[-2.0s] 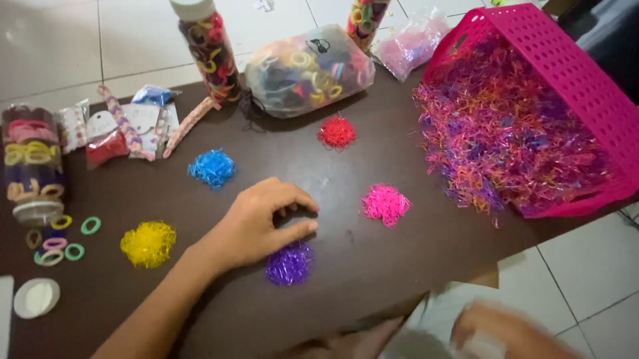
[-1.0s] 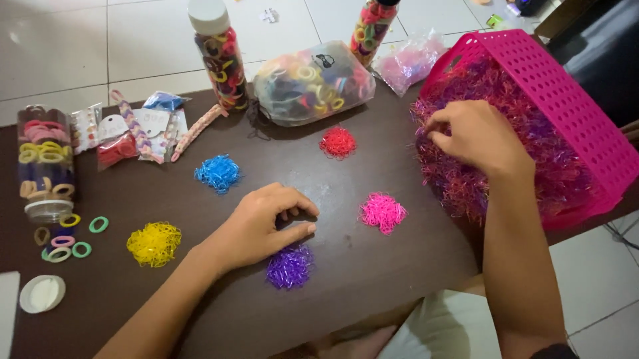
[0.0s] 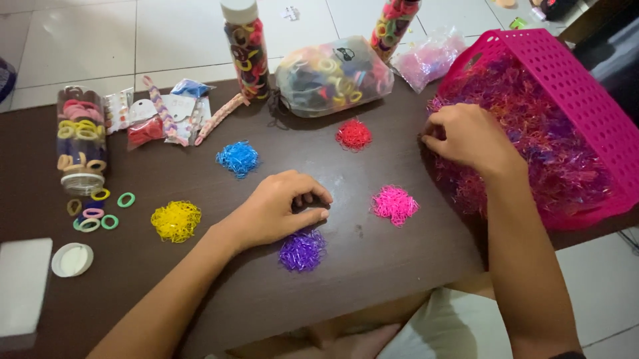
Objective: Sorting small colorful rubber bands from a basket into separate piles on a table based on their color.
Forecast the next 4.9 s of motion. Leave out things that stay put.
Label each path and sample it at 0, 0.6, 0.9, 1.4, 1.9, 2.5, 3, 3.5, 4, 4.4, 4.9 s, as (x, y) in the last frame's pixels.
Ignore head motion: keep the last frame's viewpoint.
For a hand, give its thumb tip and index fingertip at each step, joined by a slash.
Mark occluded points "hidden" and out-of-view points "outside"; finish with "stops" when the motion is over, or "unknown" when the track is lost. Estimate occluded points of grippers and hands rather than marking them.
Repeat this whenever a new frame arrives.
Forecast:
small blue rubber band: hidden hidden hidden (400, 134) (400, 135) (324, 195) (245, 145) hidden hidden hidden hidden
left hand: (323, 216)/(325, 203) (321, 216)/(325, 203) (319, 215)/(324, 203) (319, 216)/(323, 204) (318, 217)/(323, 204) (316, 199)/(321, 194) (242, 146)/(239, 142) (314, 194)/(308, 188) (327, 214)/(315, 208) stops
right hand: (429, 143)/(434, 136) (421, 144)/(429, 135) (419, 134)/(427, 128) (409, 144)/(403, 128) (409, 142)/(406, 130) (328, 194)/(329, 190) (431, 122)/(432, 115) (430, 149)/(435, 140) (422, 146)/(438, 135) (449, 122)/(450, 114) (460, 154)/(448, 147)

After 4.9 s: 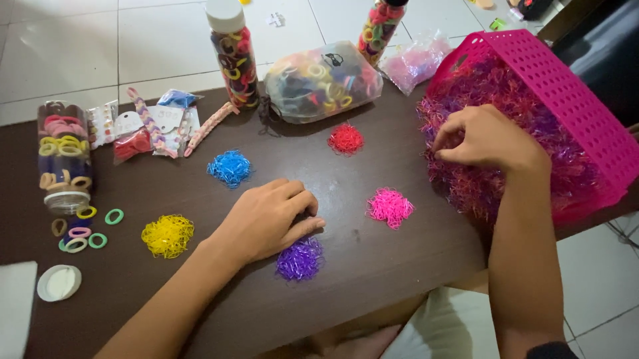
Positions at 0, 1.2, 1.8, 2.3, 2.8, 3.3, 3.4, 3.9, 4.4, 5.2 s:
left hand: (320, 222)/(308, 211) (320, 224)/(308, 211) (319, 222)/(308, 214) (317, 223)/(306, 214) (315, 223)/(303, 215) (320, 232)/(307, 213) (320, 233)/(307, 213) (316, 229)/(308, 215) (321, 236)/(308, 216) (322, 230)/(311, 214)
right hand: (448, 155)/(436, 148) (437, 156)/(433, 146) (397, 153)/(411, 140) (391, 150)/(398, 139) (380, 119)/(380, 114) (378, 135)/(378, 128) (379, 135)/(380, 128) (380, 140)/(380, 129) (385, 137)/(385, 124) (422, 108)/(429, 101)

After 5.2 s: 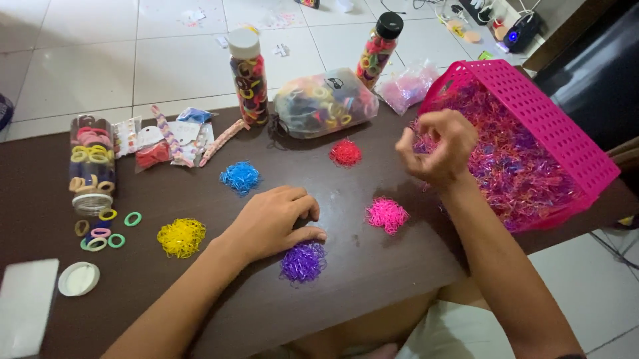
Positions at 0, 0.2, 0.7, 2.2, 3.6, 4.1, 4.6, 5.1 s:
left hand: (322, 233)/(313, 219) (322, 233)/(312, 218) (323, 234)/(312, 218) (332, 235)/(322, 234) stops
right hand: (410, 125)/(416, 119) (453, 108)/(545, 94) (385, 117)/(404, 97) (444, 127)/(432, 125) (426, 126)/(426, 119) (420, 124)/(427, 118) (422, 121)/(427, 116) (408, 121)/(416, 123)

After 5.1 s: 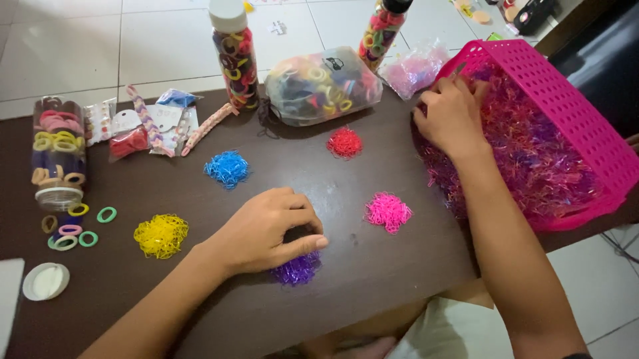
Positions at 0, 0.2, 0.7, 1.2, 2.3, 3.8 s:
small pink rubber band: hidden hidden (398, 122) (385, 133) (367, 208) hidden
left hand: (327, 240)/(317, 236) (326, 239)/(318, 235) (323, 240)/(315, 236) (322, 239)/(313, 235) (326, 239)/(317, 234) (328, 282)/(330, 255)
right hand: (415, 107)/(424, 109) (417, 103)/(424, 107) (411, 111)/(414, 106) (389, 138)/(395, 132) (363, 215)/(367, 198) (361, 225)/(370, 193)

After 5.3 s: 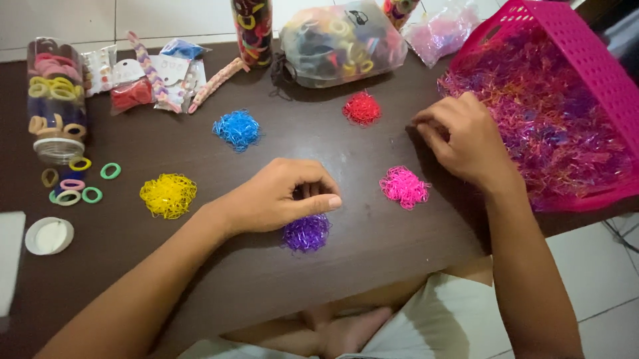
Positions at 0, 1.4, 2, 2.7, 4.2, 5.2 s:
small purple rubber band: (412, 125) (341, 213) hidden hidden hidden hidden
small yellow rubber band: hidden hidden hidden (345, 224) (164, 199) hidden
left hand: (336, 200)/(337, 197) (331, 209)/(334, 201) (333, 217)/(333, 205) (337, 217)/(347, 199) (151, 204)/(154, 196) (195, 205)/(188, 181)
right hand: (418, 128)/(417, 122) (350, 219)/(345, 215) (441, 133)/(453, 127) (356, 232)/(349, 228) (343, 285)/(343, 267) (339, 282)/(336, 263)

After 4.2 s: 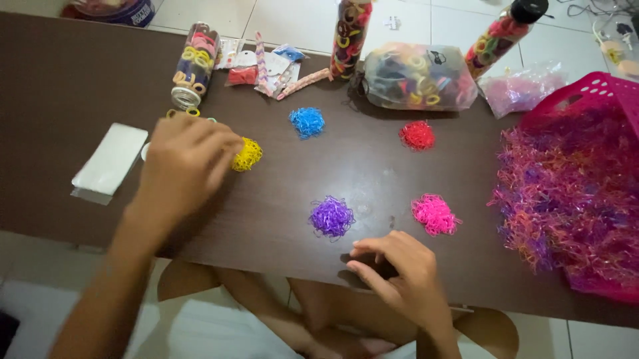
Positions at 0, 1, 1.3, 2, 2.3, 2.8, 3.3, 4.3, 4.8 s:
left hand: (231, 146)/(236, 140) (258, 162)/(260, 143) (259, 162)/(261, 133) (377, 177)/(367, 172) (375, 173)/(364, 170) stops
right hand: (351, 267)/(356, 249) (348, 264)/(352, 246) (348, 260)/(350, 245) (353, 262)/(354, 248) (416, 214)/(414, 208) (519, 130)/(513, 124) (513, 139)/(517, 135) (512, 133)/(515, 132) (508, 137)/(512, 135)

